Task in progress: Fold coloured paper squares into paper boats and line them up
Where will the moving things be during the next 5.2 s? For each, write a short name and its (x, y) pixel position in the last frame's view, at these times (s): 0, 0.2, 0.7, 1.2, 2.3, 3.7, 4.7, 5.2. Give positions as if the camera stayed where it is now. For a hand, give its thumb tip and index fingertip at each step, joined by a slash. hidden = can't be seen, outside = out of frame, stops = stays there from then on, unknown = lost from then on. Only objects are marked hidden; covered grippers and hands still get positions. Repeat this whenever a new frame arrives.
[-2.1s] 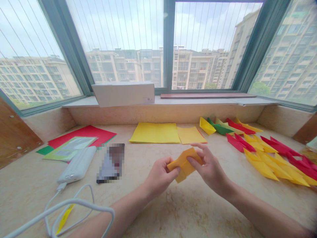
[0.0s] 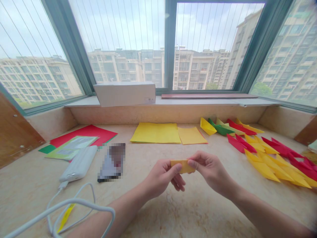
folded golden-yellow paper: (182, 166) (183, 164) (178, 156) (177, 160) (182, 163) (183, 160) (180, 158) (184, 175)
left hand: (183, 165)/(187, 175) (181, 161)/(183, 164) (179, 160)/(178, 154) (171, 150)/(177, 154) (182, 162)/(178, 150) (179, 163)/(170, 146) (173, 162)/(172, 146) (176, 157)/(185, 165)
right hand: (188, 161)/(189, 165) (189, 159)/(190, 163) (188, 158)/(180, 156) (186, 158)/(182, 165) (185, 164)/(179, 154) (196, 148)/(193, 143) (194, 155)/(188, 146) (194, 157)/(188, 152)

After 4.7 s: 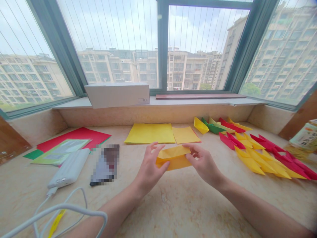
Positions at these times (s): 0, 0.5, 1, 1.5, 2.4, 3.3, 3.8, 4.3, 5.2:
folded golden-yellow paper: (174, 158) (178, 174) (177, 174) (177, 179) (179, 181) (172, 175) (172, 176) (173, 180) (173, 176)
left hand: (167, 162)/(166, 147) (170, 157)/(179, 164) (177, 165)/(179, 170) (181, 170)/(182, 168) (182, 172)/(180, 167) (177, 168)/(175, 163) (177, 170)/(176, 167) (179, 172)/(180, 167) (178, 170)/(177, 168)
right hand: (187, 154)/(182, 146) (188, 156)/(181, 152) (181, 160)/(180, 149) (178, 163)/(178, 149) (177, 163)/(176, 153) (184, 157)/(178, 153) (184, 162)/(175, 157) (185, 163)/(176, 155) (185, 162)/(186, 165)

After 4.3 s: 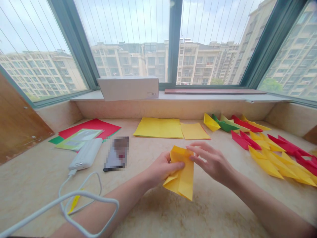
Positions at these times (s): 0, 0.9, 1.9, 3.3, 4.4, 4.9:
folded golden-yellow paper: (181, 173) (181, 169) (179, 172) (179, 166) (188, 161) (189, 161)
left hand: (188, 165)/(189, 162) (186, 164)/(185, 161) (189, 170)/(189, 162) (180, 151)/(188, 153) (186, 161)/(189, 152) (186, 158)/(188, 157)
right hand: (193, 158)/(185, 149) (194, 157)/(194, 159) (186, 167)/(186, 161) (191, 152)/(189, 147) (191, 151)/(187, 146) (193, 150)/(190, 142)

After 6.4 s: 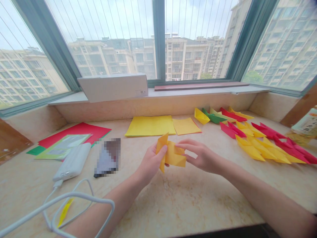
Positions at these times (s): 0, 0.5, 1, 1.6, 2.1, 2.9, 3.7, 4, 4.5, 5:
folded golden-yellow paper: (170, 153) (177, 158) (175, 161) (175, 163) (173, 155) (173, 152) (175, 150) stops
left hand: (171, 146)/(171, 147) (175, 153)/(175, 154) (176, 156)/(177, 161) (179, 156)/(176, 165) (173, 148)/(174, 156) (175, 151)/(177, 153) (175, 151)/(172, 156) (173, 149)/(173, 149) (170, 148)/(172, 148) (169, 148)/(173, 147)
right hand: (183, 156)/(175, 148) (185, 151)/(183, 152) (182, 154)/(180, 154) (180, 155)/(177, 145) (179, 155)/(175, 147) (179, 147)/(175, 148) (177, 152)/(179, 149) (178, 151)/(179, 149) (183, 145)/(181, 139) (186, 146)/(183, 140)

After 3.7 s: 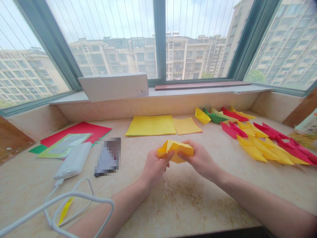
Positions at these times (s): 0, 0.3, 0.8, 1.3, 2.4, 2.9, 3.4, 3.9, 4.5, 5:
folded golden-yellow paper: (175, 150) (175, 151) (175, 150) (175, 149) (177, 153) (179, 152) (180, 151) (178, 150) (178, 155) (182, 159)
left hand: (176, 151)/(172, 156) (173, 149)/(173, 149) (170, 148)/(172, 147) (169, 148)/(173, 147) (174, 150)/(172, 149) (168, 149)/(173, 149) (179, 157)/(176, 149) (172, 149)/(168, 138) (176, 157)/(174, 157) (180, 159)/(184, 166)
right hand: (177, 152)/(179, 149) (178, 151)/(179, 148) (183, 145)/(181, 139) (186, 146)/(184, 140) (182, 148)/(181, 142) (188, 146)/(182, 144) (185, 144)/(181, 142) (184, 145)/(182, 136) (180, 153)/(178, 137) (183, 152)/(177, 143)

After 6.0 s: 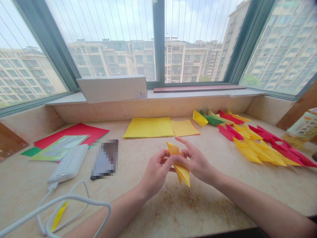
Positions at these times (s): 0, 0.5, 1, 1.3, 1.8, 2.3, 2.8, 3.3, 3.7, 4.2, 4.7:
folded golden-yellow paper: (178, 165) (172, 158) (172, 152) (178, 153) (175, 151) (176, 152) (177, 156) (178, 157) (176, 155) (175, 152) (173, 162)
left hand: (178, 156)/(178, 157) (174, 153)/(171, 157) (169, 150)/(172, 157) (174, 158)/(173, 160) (172, 152)/(169, 165) (172, 153)/(168, 170) (173, 154)/(167, 174) (174, 155)/(174, 169) (177, 163)/(176, 149) (174, 154)/(176, 150) (177, 162)/(180, 156)
right hand: (174, 156)/(174, 139) (174, 161)/(174, 168) (182, 147)/(179, 151) (185, 146)/(182, 150) (185, 143)/(185, 149) (184, 144)/(181, 148) (183, 146)/(183, 153) (183, 145)/(185, 155) (183, 142)/(184, 154) (183, 153)/(178, 150) (181, 156)/(179, 156)

